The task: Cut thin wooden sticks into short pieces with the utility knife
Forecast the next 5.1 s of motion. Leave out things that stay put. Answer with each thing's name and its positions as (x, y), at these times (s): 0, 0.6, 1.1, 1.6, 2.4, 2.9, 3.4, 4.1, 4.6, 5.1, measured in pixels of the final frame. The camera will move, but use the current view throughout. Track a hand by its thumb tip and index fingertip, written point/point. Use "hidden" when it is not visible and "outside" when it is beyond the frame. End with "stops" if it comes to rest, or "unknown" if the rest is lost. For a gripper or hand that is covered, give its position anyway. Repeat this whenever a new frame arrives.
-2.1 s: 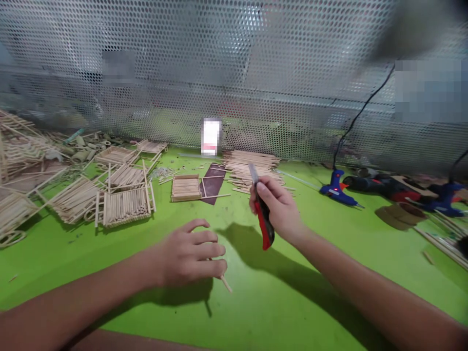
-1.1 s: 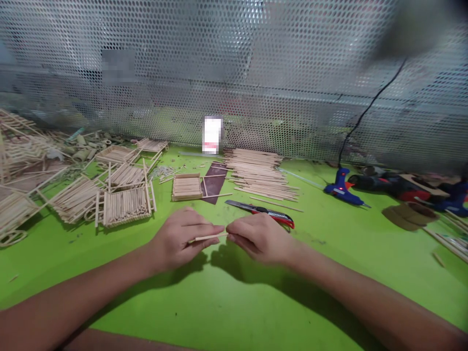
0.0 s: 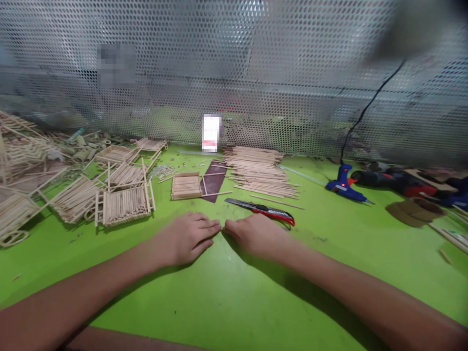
red and black utility knife: (263, 211) (263, 211) (263, 211) (263, 211) (263, 211) (263, 211) (263, 211) (250, 204) (226, 247) (227, 247)
thin wooden stick: (222, 229) (223, 227) (222, 228) (224, 226) (225, 227) (222, 226) (216, 227) (213, 229) stops
left hand: (213, 239)/(223, 228) (212, 237)/(223, 228) (215, 230)/(216, 229) (206, 224)/(208, 226) (139, 170)/(146, 168) (143, 181)/(143, 187) (198, 229)/(214, 224) (210, 235)/(217, 233) (209, 237)/(211, 233) (208, 235)/(211, 233)
right hand: (229, 230)/(235, 236) (234, 229)/(235, 234) (223, 229)/(233, 233) (222, 228)/(232, 233) (223, 227)/(233, 233) (223, 227)/(229, 231) (232, 215)/(224, 206) (247, 200)/(245, 200) (231, 244)/(225, 248) (229, 247)/(224, 249)

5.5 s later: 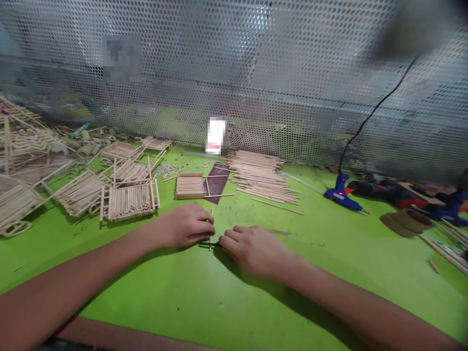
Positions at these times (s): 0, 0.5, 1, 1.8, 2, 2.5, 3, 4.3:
red and black utility knife: (233, 247) (233, 247) (232, 247) (227, 249) (223, 247) (224, 246) (227, 250) (217, 247)
thin wooden stick: (211, 230) (211, 230) (211, 229) (210, 229) (208, 228) (206, 226) (206, 226) (199, 225)
left hand: (210, 236)/(213, 234) (210, 236)/(213, 234) (211, 234)/(211, 233) (207, 243)/(200, 249) (203, 242)/(197, 248) (211, 252)/(210, 240) (208, 247)/(210, 239) (202, 247)/(205, 239)
right hand: (227, 248)/(226, 250) (229, 249)/(226, 250) (231, 249)/(227, 251) (227, 252)/(224, 253) (223, 251)/(221, 253) (218, 251)/(219, 252) (228, 251)/(221, 251) (213, 251)/(209, 250)

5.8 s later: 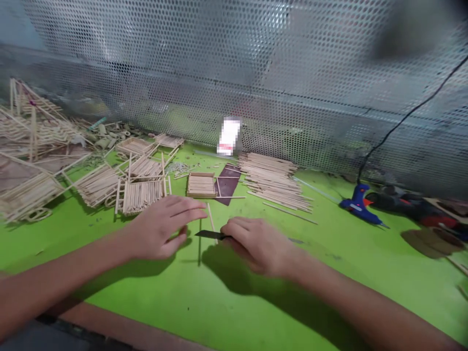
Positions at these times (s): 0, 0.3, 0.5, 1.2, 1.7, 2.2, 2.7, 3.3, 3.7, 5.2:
red and black utility knife: (233, 240) (252, 240) (269, 221) (278, 217) stops
thin wooden stick: (211, 222) (225, 238) (235, 250) (232, 234) (234, 238) (233, 235) (229, 233) (229, 232) (229, 232) (229, 227)
left hand: (190, 227)/(210, 218) (240, 238)/(237, 236) (238, 249)/(239, 246) (228, 241)/(233, 230) (224, 247)/(231, 238) (224, 249)/(231, 235) (222, 244)/(231, 235) (223, 243)/(229, 236) (223, 234)/(225, 234) (217, 231)/(220, 231)
right hand: (224, 239)/(224, 243) (247, 240)/(241, 244) (267, 211)/(257, 216) (237, 235)/(235, 240) (236, 238)/(244, 246) (236, 237)/(245, 245) (237, 239)/(237, 242) (237, 235)/(235, 238) (228, 234)/(235, 238) (230, 226)/(234, 230)

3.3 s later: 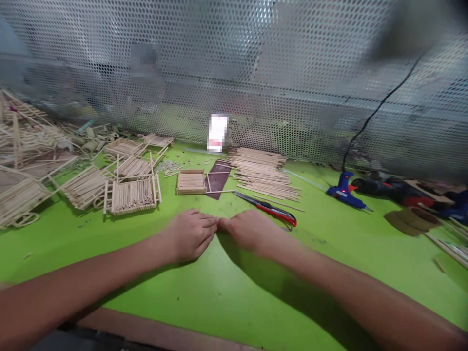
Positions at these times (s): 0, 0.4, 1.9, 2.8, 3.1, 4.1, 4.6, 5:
thin wooden stick: (220, 225) (220, 225) (220, 220) (221, 220) (221, 219) (221, 218) (231, 209) (241, 207)
left hand: (214, 235)/(220, 229) (214, 227)/(216, 227) (208, 224)/(210, 224) (207, 226)/(205, 229) (205, 226)/(205, 229) (146, 174)/(143, 179) (154, 178)/(152, 181) (159, 179)/(158, 182)
right hand: (228, 227)/(226, 230) (219, 227)/(227, 230) (220, 219)/(225, 223) (220, 219)/(225, 224) (219, 219)/(226, 224) (220, 218)/(224, 224) (222, 224)/(217, 194) (235, 203)/(228, 209)

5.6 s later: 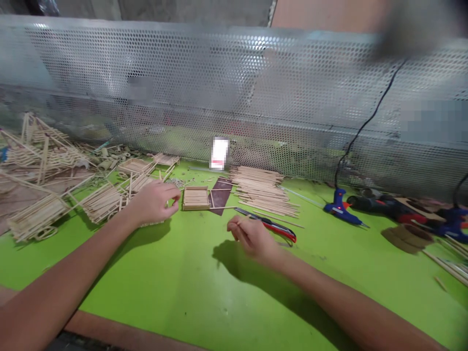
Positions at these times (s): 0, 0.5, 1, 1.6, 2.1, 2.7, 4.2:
red and black utility knife: (268, 223) (268, 223) (268, 223) (268, 223) (260, 223) (273, 234) (244, 237)
thin wooden stick: (240, 227) (224, 228) (229, 223) (216, 233) stops
left hand: (176, 201)/(178, 204) (183, 206)/(184, 208) (185, 211)/(187, 214) (191, 223)/(194, 226) (194, 226)/(194, 229) (196, 230)/(195, 232) (205, 236)/(218, 234)
right hand: (228, 227)/(227, 237) (220, 234)/(227, 244) (223, 225)/(238, 246) (246, 212)/(253, 212) (250, 213)/(257, 209) (267, 221)/(266, 216) (244, 255)/(237, 253)

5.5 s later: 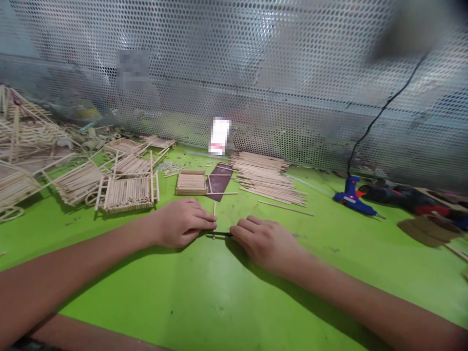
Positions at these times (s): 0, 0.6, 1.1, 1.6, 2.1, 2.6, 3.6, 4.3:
red and black utility knife: (240, 236) (240, 236) (240, 235) (237, 233) (228, 235) (230, 242) (227, 247) (228, 250)
thin wooden stick: (214, 220) (215, 219) (214, 219) (212, 220) (202, 219) (204, 222) (202, 237) (203, 237)
left hand: (202, 228)/(218, 229) (211, 232)/(218, 231) (213, 231)/(215, 228) (213, 229)/(208, 233) (200, 229)/(195, 234) (192, 230)/(210, 226) (200, 238)/(205, 241) (193, 237)/(209, 239)
right hand: (238, 236)/(238, 241) (237, 237)/(238, 241) (236, 236)/(238, 240) (231, 234)/(235, 239) (219, 235)/(221, 236) (223, 242)/(223, 240) (223, 247)/(222, 250) (223, 250)/(223, 254)

